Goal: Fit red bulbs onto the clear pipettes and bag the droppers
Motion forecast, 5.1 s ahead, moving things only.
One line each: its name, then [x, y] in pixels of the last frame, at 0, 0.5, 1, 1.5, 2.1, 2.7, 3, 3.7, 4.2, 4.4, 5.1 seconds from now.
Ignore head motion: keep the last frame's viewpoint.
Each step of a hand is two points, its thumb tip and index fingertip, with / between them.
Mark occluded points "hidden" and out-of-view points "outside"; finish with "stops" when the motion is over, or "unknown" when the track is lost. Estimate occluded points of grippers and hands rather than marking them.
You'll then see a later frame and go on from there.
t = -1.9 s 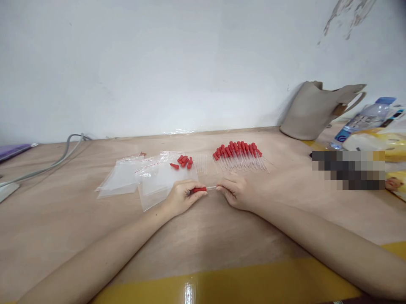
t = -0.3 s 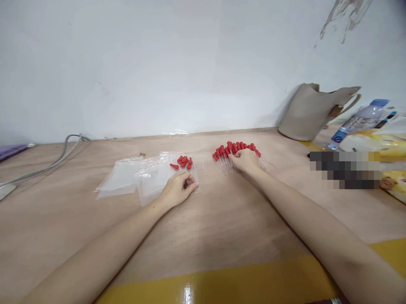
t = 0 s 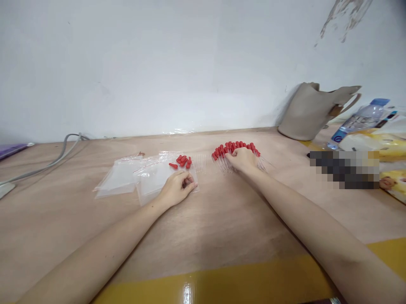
red rubber bulb: [173, 166] [173, 166] [173, 166] [173, 166] [172, 168] [198, 183] [198, 182] [201, 189] [199, 186] [199, 188] [205, 175]
clear pipette: hidden hidden hidden hidden [214, 173] [212, 180] [211, 181] [213, 187] [213, 183] [213, 187] [218, 178]
left hand: [195, 184]/[192, 185] [195, 183]/[192, 185] [196, 183]/[192, 185] [194, 182]/[191, 185] [177, 169]/[174, 170] [202, 185]/[205, 184] [202, 184]/[205, 182] [205, 191]/[207, 192] [204, 189]/[205, 186] [205, 191]/[207, 189] [197, 183]/[198, 176]
right hand: [229, 155]/[232, 161] [234, 156]/[236, 160] [227, 155]/[230, 158] [218, 171]/[220, 172] [216, 174]/[219, 176] [219, 182]/[216, 182] [218, 184]/[214, 184] [218, 187]/[216, 190] [219, 183]/[218, 187] [218, 185]/[217, 190] [221, 178]/[221, 182]

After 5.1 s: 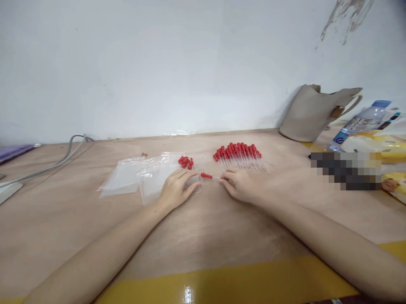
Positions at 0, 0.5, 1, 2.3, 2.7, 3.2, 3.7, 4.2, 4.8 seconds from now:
red rubber bulb: [206, 176] [230, 152] hidden hidden hidden hidden hidden hidden hidden
red rubber bulb: hidden hidden hidden [200, 178] [199, 178] [201, 187] [200, 192] [199, 193] [237, 149]
clear pipette: hidden hidden hidden [215, 177] [213, 180] [214, 187] [215, 190] [212, 191] [244, 157]
left hand: [199, 184]/[199, 176] [195, 184]/[195, 178] [194, 184]/[195, 170] [198, 177]/[202, 180] [202, 181]/[203, 181] [205, 188]/[206, 191] [207, 194]/[208, 196] [207, 195]/[208, 196] [197, 183]/[196, 172]
right hand: [222, 178]/[223, 183] [229, 156]/[232, 161] [210, 163]/[213, 165] [223, 181]/[217, 180] [219, 185]/[216, 184] [220, 187]/[217, 189] [220, 188]/[219, 192] [215, 189]/[219, 198] [241, 153]/[245, 161]

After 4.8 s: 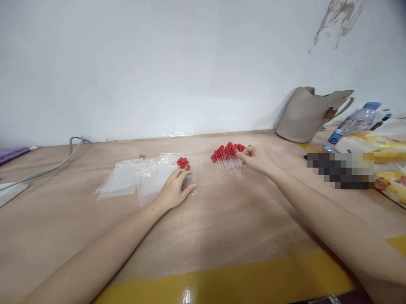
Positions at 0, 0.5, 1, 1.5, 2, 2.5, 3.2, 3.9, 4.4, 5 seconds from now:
red rubber bulb: [188, 168] [188, 168] [188, 168] [179, 171] [180, 171] [193, 179] [199, 189] [196, 190] [198, 189] [220, 152]
clear pipette: hidden hidden hidden hidden [198, 169] [208, 179] [211, 187] [210, 188] [208, 187] [225, 161]
left hand: [194, 184]/[193, 173] [195, 185]/[194, 179] [191, 176]/[191, 167] [183, 173]/[183, 172] [182, 173]/[186, 170] [197, 181]/[196, 180] [200, 190]/[203, 193] [203, 193]/[203, 192] [203, 190]/[203, 187] [192, 179]/[191, 167]
right hand: [238, 154]/[242, 162] [247, 154]/[252, 158] [205, 164]/[206, 163] [189, 164]/[193, 164] [201, 171]/[201, 172] [215, 183]/[210, 181] [216, 187]/[210, 189] [216, 187]/[213, 190] [212, 186]/[214, 193] [224, 160]/[226, 166]

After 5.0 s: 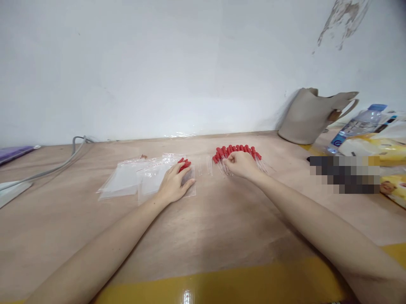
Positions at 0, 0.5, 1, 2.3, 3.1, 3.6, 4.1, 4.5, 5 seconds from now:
red rubber bulb: hidden hidden [180, 174] [197, 177] [196, 178] [199, 180] [201, 184] [198, 184] [199, 189]
clear pipette: hidden hidden [211, 165] [212, 177] [212, 180] [211, 181] [213, 182] [212, 182] [212, 187]
left hand: [193, 179]/[193, 167] [192, 181]/[191, 171] [184, 175]/[186, 176] [197, 181]/[198, 178] [200, 180]/[201, 180] [202, 182]/[203, 183] [203, 185]/[204, 187] [203, 187]/[204, 182] [206, 192]/[207, 188]
right hand: [226, 161]/[228, 167] [222, 158]/[226, 161] [212, 165]/[214, 167] [217, 181]/[212, 178] [214, 185]/[210, 183] [215, 185]/[209, 184] [223, 180]/[213, 183] [219, 182]/[218, 183] [217, 185]/[217, 189]

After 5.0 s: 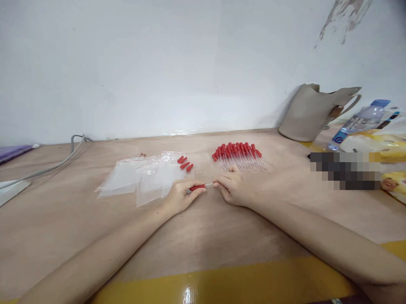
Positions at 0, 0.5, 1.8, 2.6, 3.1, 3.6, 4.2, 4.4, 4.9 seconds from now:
red rubber bulb: [198, 187] [194, 183] [198, 186] [217, 153] hidden hidden hidden hidden hidden
red rubber bulb: [190, 167] [190, 167] [190, 167] [190, 167] [190, 167] [186, 170] [195, 179] [195, 179] [199, 187]
clear pipette: hidden hidden hidden hidden [208, 160] [204, 158] [212, 177] [211, 179] [212, 187]
left hand: [205, 189]/[206, 186] [201, 188]/[201, 181] [201, 188]/[204, 185] [193, 177]/[194, 172] [190, 175]/[190, 176] [185, 171]/[188, 167] [198, 181]/[200, 178] [199, 182]/[200, 178] [202, 189]/[206, 189]
right hand: [217, 183]/[216, 186] [214, 183]/[215, 182] [212, 184]/[218, 192] [218, 159]/[221, 161] [211, 159]/[214, 160] [209, 161]/[210, 160] [222, 181]/[215, 178] [220, 183]/[213, 181] [219, 187]/[214, 188]

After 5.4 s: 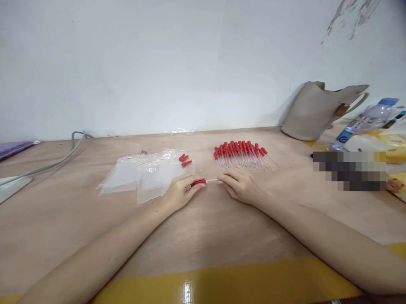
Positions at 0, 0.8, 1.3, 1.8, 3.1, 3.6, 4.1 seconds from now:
red rubber bulb: [199, 182] [200, 186] [202, 179] [251, 147] hidden hidden hidden
red rubber bulb: [187, 163] [187, 163] [187, 163] [187, 163] [187, 163] [186, 169] [201, 176]
clear pipette: hidden hidden hidden hidden hidden [219, 165] [216, 178]
left hand: [204, 184]/[206, 179] [207, 189]/[209, 186] [203, 182]/[205, 173] [196, 179]/[195, 178] [188, 171]/[190, 170] [186, 170]/[189, 171] [204, 180]/[205, 177]
right hand: [221, 181]/[218, 181] [218, 186]/[217, 187] [217, 179]/[219, 182] [250, 151]/[253, 157] [203, 162]/[206, 160] [224, 169]/[220, 167] [221, 181]/[217, 179]

